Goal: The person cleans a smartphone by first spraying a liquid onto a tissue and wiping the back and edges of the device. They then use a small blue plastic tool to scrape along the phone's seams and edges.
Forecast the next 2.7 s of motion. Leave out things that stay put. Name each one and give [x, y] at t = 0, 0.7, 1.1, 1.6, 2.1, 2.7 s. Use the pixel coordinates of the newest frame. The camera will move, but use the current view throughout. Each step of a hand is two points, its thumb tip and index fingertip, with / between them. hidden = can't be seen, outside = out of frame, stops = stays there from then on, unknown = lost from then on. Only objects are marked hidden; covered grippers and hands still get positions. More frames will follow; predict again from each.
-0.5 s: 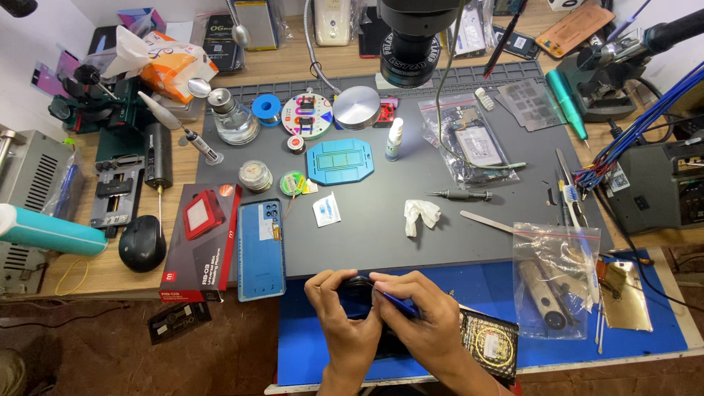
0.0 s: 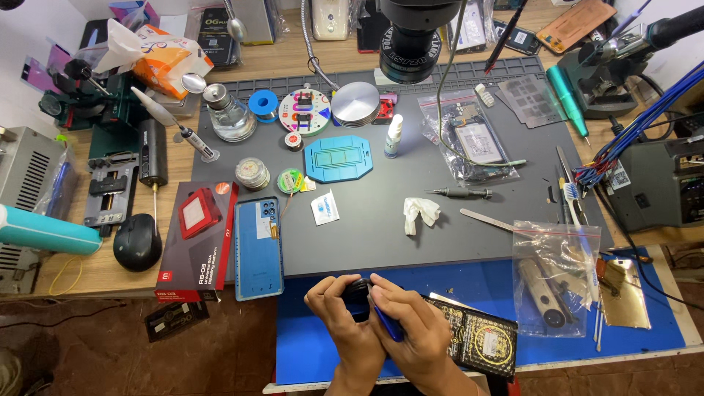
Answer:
black smartphone: [357, 298] [368, 301] [364, 296] [373, 298] [377, 287] [382, 289]
blue plastic pry tool: [385, 319] [412, 300] [397, 319] [419, 291] [427, 293] [403, 318]
left hand: [370, 288]/[356, 279] [383, 289]/[365, 286] [376, 284]/[363, 279] [388, 288]/[371, 282] [391, 287]/[373, 266] [388, 282]/[385, 271]
right hand: [369, 302]/[374, 299] [387, 297]/[390, 293] [379, 303]/[383, 298] [394, 291]/[396, 291] [404, 294]/[402, 284] [396, 310]/[394, 291]

